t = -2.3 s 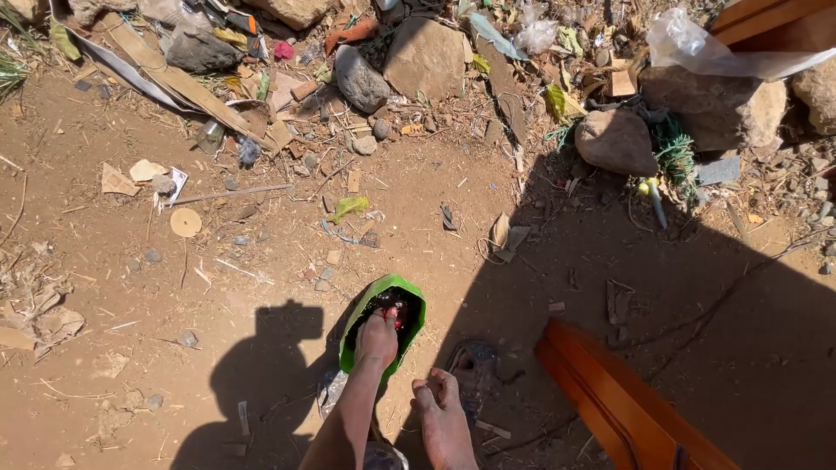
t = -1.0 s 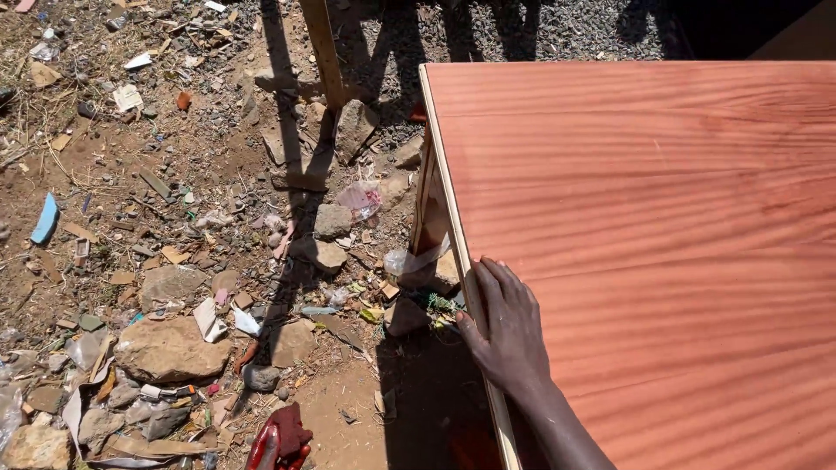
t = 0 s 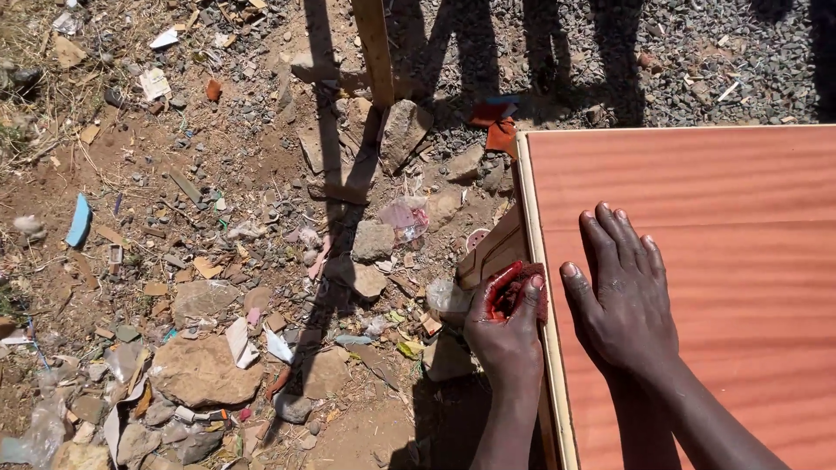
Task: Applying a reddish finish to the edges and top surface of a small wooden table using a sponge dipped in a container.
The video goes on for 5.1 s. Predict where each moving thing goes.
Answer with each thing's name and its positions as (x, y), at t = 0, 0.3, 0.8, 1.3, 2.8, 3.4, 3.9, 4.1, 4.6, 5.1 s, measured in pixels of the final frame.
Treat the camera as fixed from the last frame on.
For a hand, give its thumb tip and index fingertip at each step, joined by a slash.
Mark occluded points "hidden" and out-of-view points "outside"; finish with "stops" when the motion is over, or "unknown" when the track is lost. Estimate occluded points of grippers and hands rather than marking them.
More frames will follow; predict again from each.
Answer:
red-stained sponge: (517, 290) (508, 148) (535, 309) (516, 214) outside (550, 393) outside (563, 420) outside outside
left hand: (538, 279)/(521, 270) (525, 147)/(507, 138) (550, 300)/(550, 287) (534, 209)/(519, 206) outside (564, 390)/(554, 383) outside (569, 424)/(560, 412) outside outside
right hand: (571, 268)/(585, 216) (569, 259)/(583, 206) (571, 261)/(584, 210) (569, 265)/(584, 211) (570, 261)/(584, 213) (578, 263)/(589, 219) outside outside outside outside

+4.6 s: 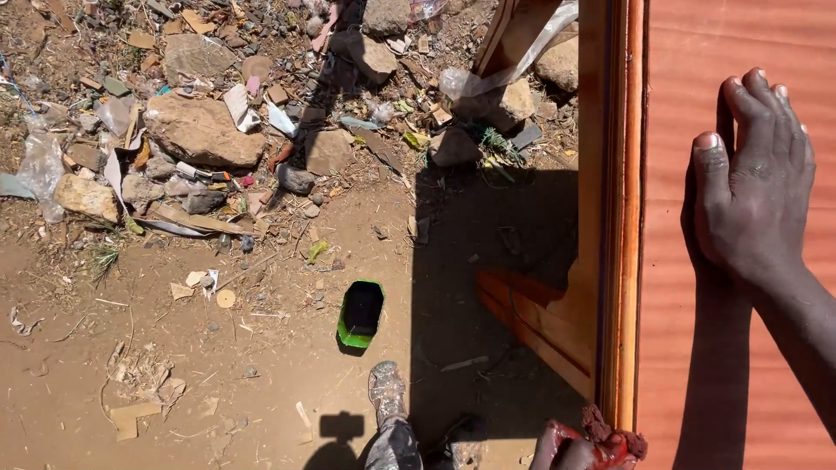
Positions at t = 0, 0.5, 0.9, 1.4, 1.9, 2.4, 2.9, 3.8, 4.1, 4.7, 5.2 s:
red-stained sponge: (611, 440) (622, 270) (608, 429) outside (607, 370) outside (594, 440) (587, 313) (603, 123) outside outside
left hand: (635, 394)/(628, 422) (631, 268)/(620, 272) (614, 423)/(618, 422) outside (617, 364)/(603, 373) outside (608, 429)/(599, 425) (605, 304)/(598, 306) (619, 114)/(609, 111) outside outside
right hand: (712, 141)/(733, 87) (686, 221)/(716, 161) (675, 262)/(708, 205) (683, 364)/(699, 297) (669, 356)/(694, 295) (682, 365)/(698, 300) (673, 365)/(689, 300) (662, 275)/(693, 212) (681, 110)/(702, 48) outside outside

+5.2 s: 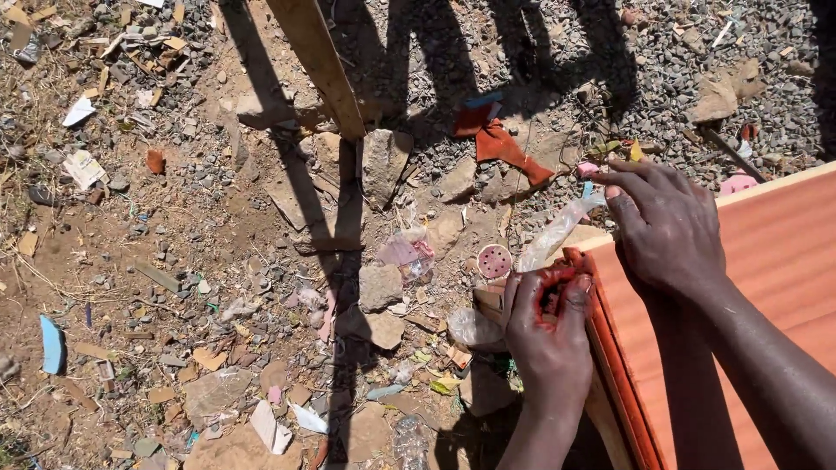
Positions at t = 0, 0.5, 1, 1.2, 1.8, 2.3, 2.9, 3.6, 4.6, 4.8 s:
red-stained sponge: (564, 281) (573, 316) (522, 229) (591, 373) (520, 208) (564, 248) (749, 186) (729, 203) (514, 262) (657, 199)
left hand: (581, 279)/(576, 281) (588, 300)/(585, 305) (531, 219)/(504, 211) (607, 356)/(599, 362) (523, 205)/(513, 202) (573, 249)/(569, 240) (749, 183)/(741, 184) (734, 201)/(726, 195) (522, 260)/(520, 254) (684, 218)/(664, 201)
right hand: (612, 191)/(592, 171) (612, 198)/(591, 193) (609, 196)/(594, 195) (603, 194)/(592, 193) (606, 192)/(593, 197) (733, 211)/(777, 190) (776, 237)/(783, 226) (786, 242)/(796, 227) stops

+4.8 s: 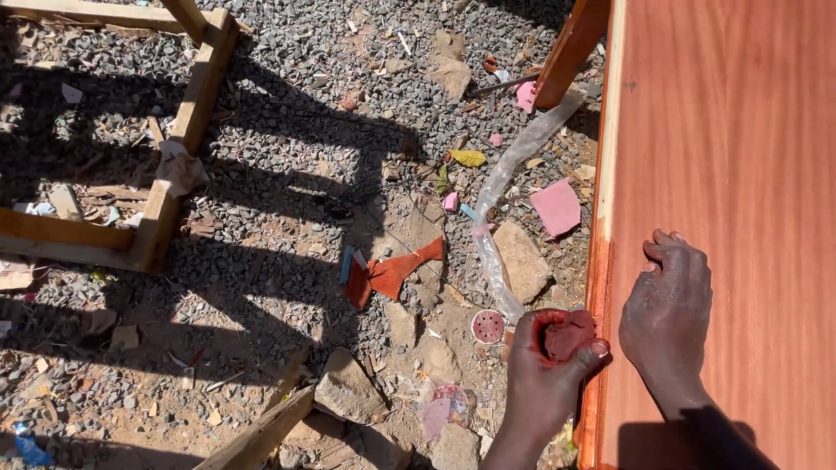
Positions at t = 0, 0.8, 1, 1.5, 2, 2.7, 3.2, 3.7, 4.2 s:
red-stained sponge: (570, 337) (610, 97) (600, 256) (607, 97) (563, 176) (613, 129) (617, 126) (605, 135) outside
left hand: (604, 347)/(570, 322) (614, 97)/(605, 102) (612, 230)/(608, 245) (614, 92)/(611, 95) (547, 166)/(554, 169) (603, 125)/(600, 117) (624, 131)/(613, 108) (604, 144)/(606, 136) outside
right hand: (656, 272)/(648, 252) (656, 106)/(650, 93) (655, 91)/(644, 84) (654, 85)/(645, 82) (605, 109)/(587, 105) (653, 95)/(635, 105) (685, 79)/(675, 79) (669, 76)/(684, 50) outside

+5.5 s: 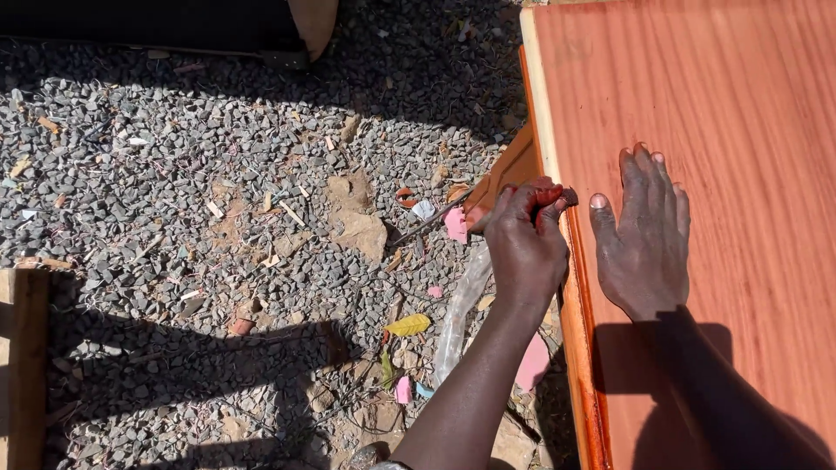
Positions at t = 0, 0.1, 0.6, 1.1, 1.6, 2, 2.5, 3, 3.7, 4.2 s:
red-stained sponge: (553, 198) (547, 162) (529, 15) (529, 47) (518, 15) (528, 60) (524, 70) (503, 46) (540, 350) outside
left hand: (548, 201)/(557, 193) (540, 166)/(548, 157) (532, 14)/(527, 10) (532, 50)/(529, 51) (514, 19)/(526, 17) (527, 67)/(536, 59) (525, 75)/(521, 76) (514, 35)/(512, 42) (558, 349)/(556, 338) outside
right hand: (602, 198)/(627, 156) (597, 180)/(623, 135) (587, 84)/(614, 47) (579, 84)/(605, 48) (576, 83)/(603, 40) (578, 81)/(602, 41) (574, 92)/(604, 49) (575, 83)/(603, 45) (586, 114)/(595, 90) outside

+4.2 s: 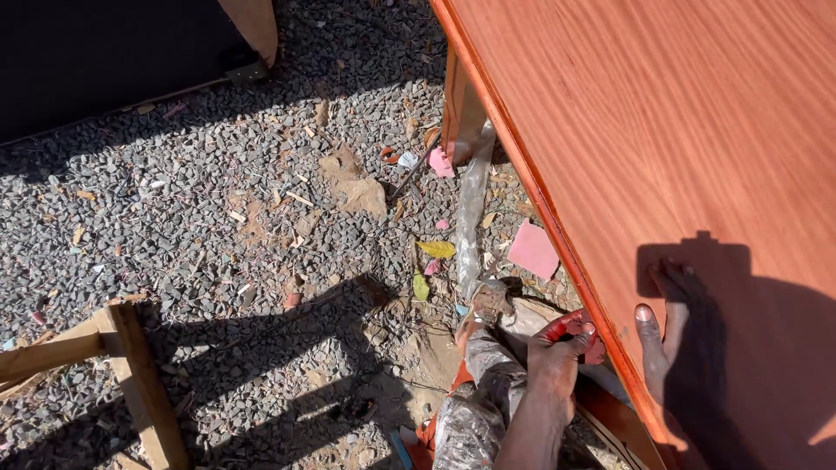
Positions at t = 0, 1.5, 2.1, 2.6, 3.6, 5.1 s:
red-stained sponge: (583, 338) outside outside outside outside outside
left hand: (600, 340)/(528, 342) outside outside outside outside outside
right hand: (645, 312)/(662, 268) outside outside outside outside outside

